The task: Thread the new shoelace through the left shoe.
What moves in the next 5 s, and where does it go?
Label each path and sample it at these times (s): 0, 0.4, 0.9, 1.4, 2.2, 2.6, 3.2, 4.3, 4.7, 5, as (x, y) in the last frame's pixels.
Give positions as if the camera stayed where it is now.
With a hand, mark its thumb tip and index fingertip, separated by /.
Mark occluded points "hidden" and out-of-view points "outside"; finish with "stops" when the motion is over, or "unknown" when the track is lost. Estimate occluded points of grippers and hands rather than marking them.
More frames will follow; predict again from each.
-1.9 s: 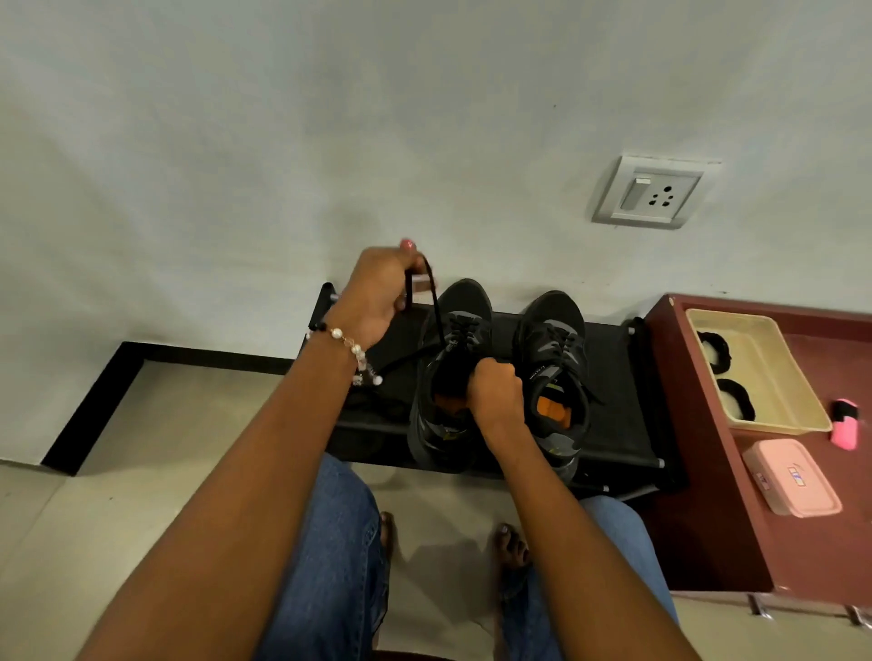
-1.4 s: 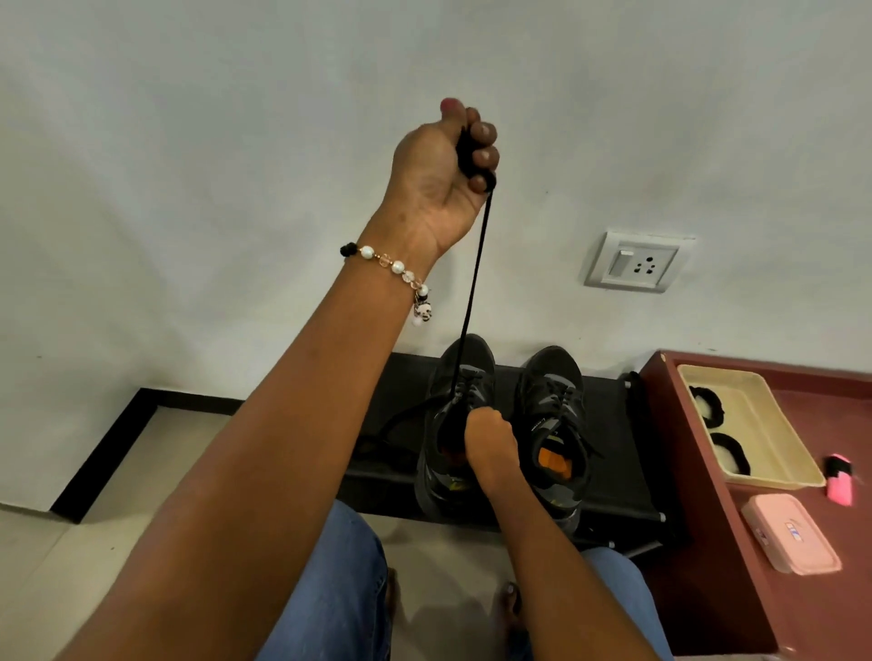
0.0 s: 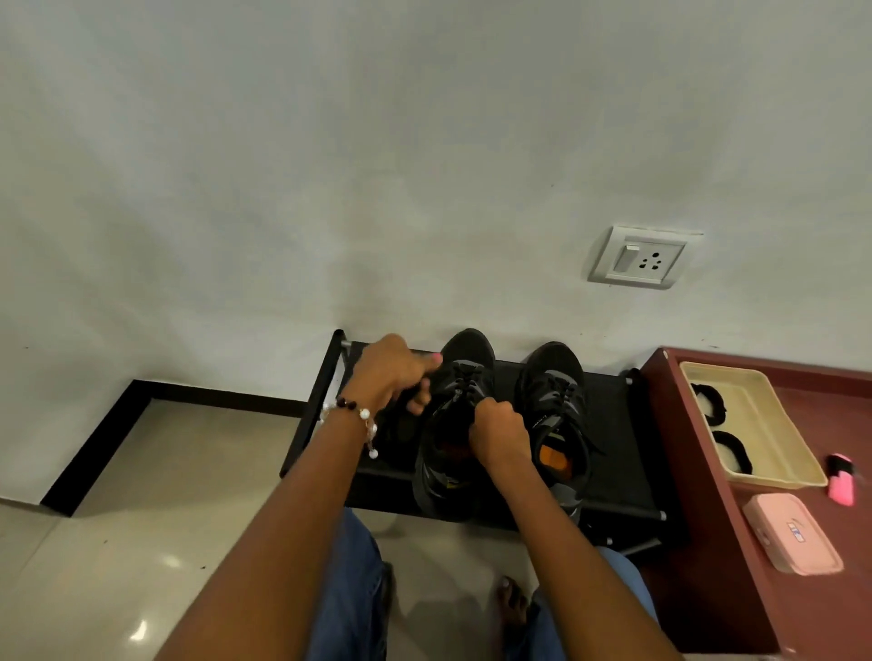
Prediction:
black shoelace: (443, 388) (439, 396) (429, 389) (452, 343) (463, 359) (465, 366) (469, 399) (480, 403) (509, 379) (480, 386)
left hand: (441, 356)/(426, 383) (420, 393)/(428, 384) (424, 344)/(427, 346) (429, 312)/(444, 300) (436, 350)/(435, 348) (465, 378)/(470, 345) (464, 396)/(465, 394) (474, 398)/(472, 401) (469, 415)/(456, 388) (462, 421)/(439, 380)
right hand: (485, 416)/(487, 417) (476, 414)/(487, 415) (462, 422)/(484, 418) (450, 367)/(443, 375) (494, 367)/(486, 371) (475, 367)/(480, 368) (460, 418)/(472, 402) (484, 400)/(480, 403) (548, 363)/(543, 358) (491, 402)/(494, 378)

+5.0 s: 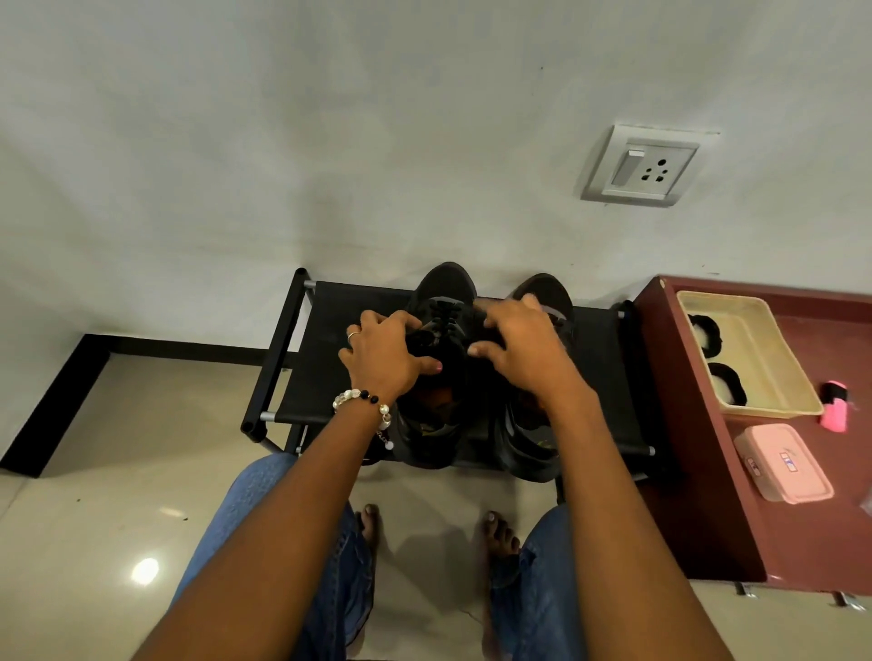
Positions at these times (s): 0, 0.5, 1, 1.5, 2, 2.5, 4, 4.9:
black shoelace: (461, 324) (500, 285) (517, 245) (527, 221) (537, 200) (461, 321) (441, 337) (457, 294)
left hand: (440, 363)/(415, 319) (440, 366)/(385, 334) (484, 399)/(406, 355) (468, 393)/(411, 358) (468, 392)/(415, 357) (413, 342)/(412, 344) (412, 339)/(412, 346) (457, 188)/(451, 222)
right hand: (473, 341)/(476, 315) (544, 230)/(528, 244) (606, 11)/(579, 44) outside outside (473, 276)/(481, 297) (478, 351)/(476, 354) (488, 211)/(493, 232)

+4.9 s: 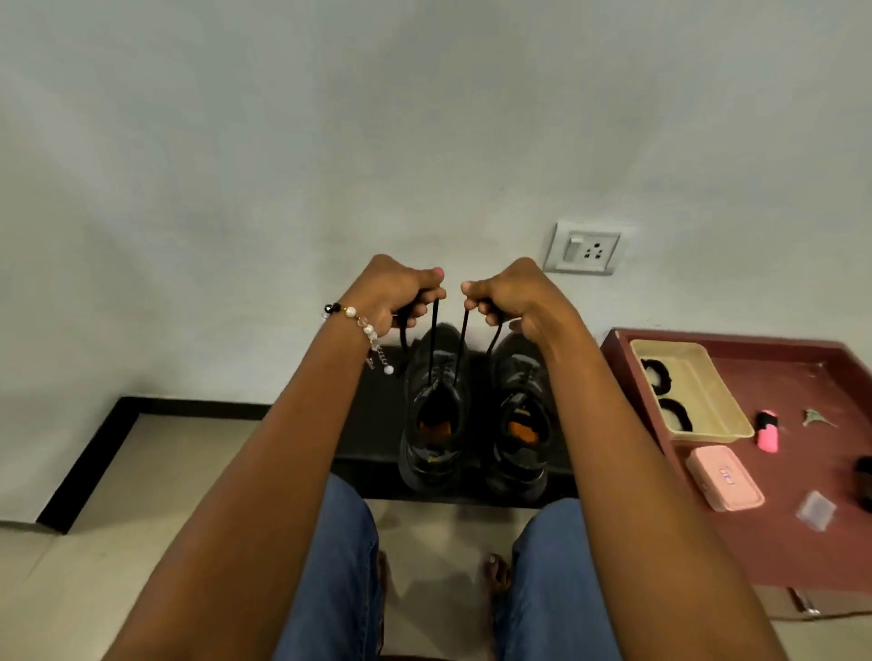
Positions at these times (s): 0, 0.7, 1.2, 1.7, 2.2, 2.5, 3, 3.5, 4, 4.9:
black shoelace: (447, 343) (463, 251) (461, 234) (461, 207) (469, 196) (470, 197) (473, 190) (465, 200) (463, 196) (466, 217)
left hand: (444, 272)/(441, 294) (464, 55)/(455, 64) (457, 60)/(462, 46) outside outside outside outside (494, 13)/(499, 21) (496, 57)/(501, 68) (481, 93)/(475, 74)
right hand: (465, 286)/(471, 300) (539, 88)/(504, 80) (512, 39)/(511, 56) (502, 47)/(499, 36) (497, 12)/(501, 12) (489, 19)/(498, 16) (495, 2)/(495, 8) (510, 25)/(523, 30) (519, 42)/(517, 36) (493, 119)/(478, 126)

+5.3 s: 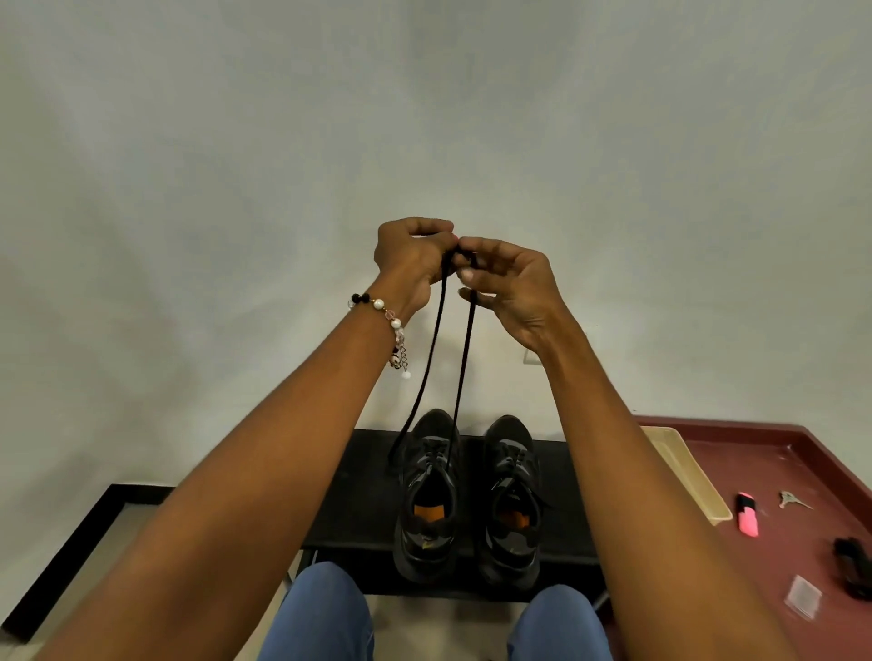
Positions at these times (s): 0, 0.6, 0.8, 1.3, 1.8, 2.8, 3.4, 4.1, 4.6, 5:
black shoelace: (452, 327) (451, 301) (445, 345) (442, 389) (432, 456) (432, 459) (432, 469) (430, 471) (434, 452) (438, 441)
left hand: (454, 249)/(450, 234) (413, 265)/(404, 235) (412, 288)/(430, 287) (372, 377)/(376, 377) (395, 469)/(387, 451) (422, 470)/(411, 442) (415, 467)/(407, 467) (405, 472)/(407, 482) (411, 418)/(423, 425) (426, 440)/(434, 428)
right hand: (465, 275)/(460, 250) (525, 258)/(526, 254) (495, 308)/(497, 291) (527, 385)/(527, 386) (487, 473)/(499, 460) (445, 473)/(453, 446) (457, 472)/(459, 478) (461, 474)/(458, 475) (465, 418)/(453, 421) (449, 439)/(449, 425)

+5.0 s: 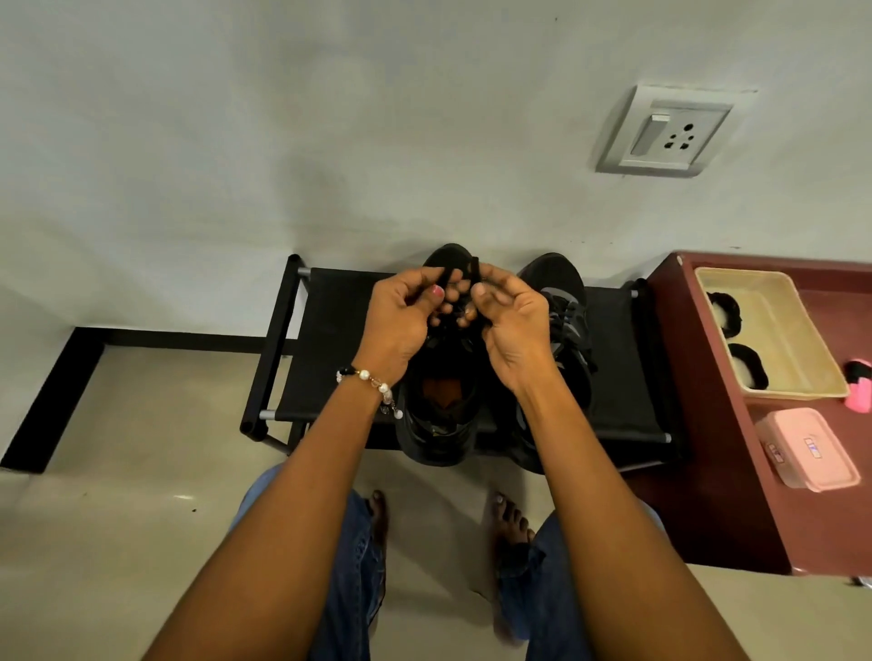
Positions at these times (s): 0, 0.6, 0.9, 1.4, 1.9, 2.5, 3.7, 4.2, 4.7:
black shoelace: (458, 293) (455, 295) (449, 293) (451, 302) (448, 301) (444, 301) (450, 322) (448, 335) (464, 355)
left hand: (440, 291)/(452, 273) (453, 291)/(435, 285) (446, 288)/(447, 285) (448, 308)/(452, 293) (441, 291)/(450, 311) (439, 288)/(439, 303) (426, 337)/(424, 308) (435, 360)/(415, 342) (595, 364)/(604, 364)
right hand: (474, 289)/(475, 269) (458, 303)/(444, 292) (450, 295)/(444, 289) (462, 287)/(459, 291) (456, 316)/(454, 289) (450, 301)/(451, 287) (495, 333)/(496, 313) (491, 381)/(497, 379) (659, 387)/(646, 390)

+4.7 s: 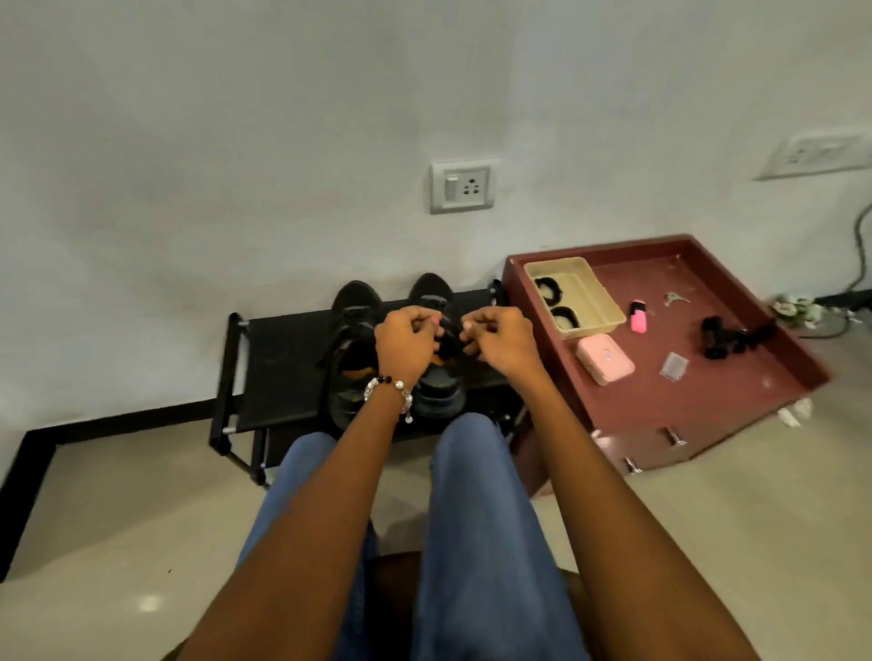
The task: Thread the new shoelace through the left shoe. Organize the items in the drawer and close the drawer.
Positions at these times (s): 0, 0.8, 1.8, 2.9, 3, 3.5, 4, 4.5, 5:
maroon drawer: (695, 431) (721, 422) (706, 501) (724, 480) stops
pink lidded box: (605, 357) (605, 357) (605, 357) (628, 362) (647, 372) (657, 485) (643, 471) (630, 459) (630, 459)
small clear plastic case: (673, 367) (673, 367) (673, 367) (676, 371) (702, 388) (684, 515) (658, 518) stops
left hand: (429, 320)/(437, 320) (650, 432)/(654, 414) (686, 471)/(700, 456) (645, 383)/(628, 348) (667, 394)/(649, 355) (642, 503)/(678, 467) (640, 464)/(663, 449) (695, 360)/(702, 358) (648, 325)/(641, 317)
right hand: (469, 325)/(462, 328) (667, 438)/(673, 435) (758, 581)/(762, 576) (675, 381)/(686, 375) (695, 401)/(704, 396) (678, 513)/(695, 522) (665, 525)/(679, 524) (735, 402)/(738, 400) (705, 339)/(719, 353)

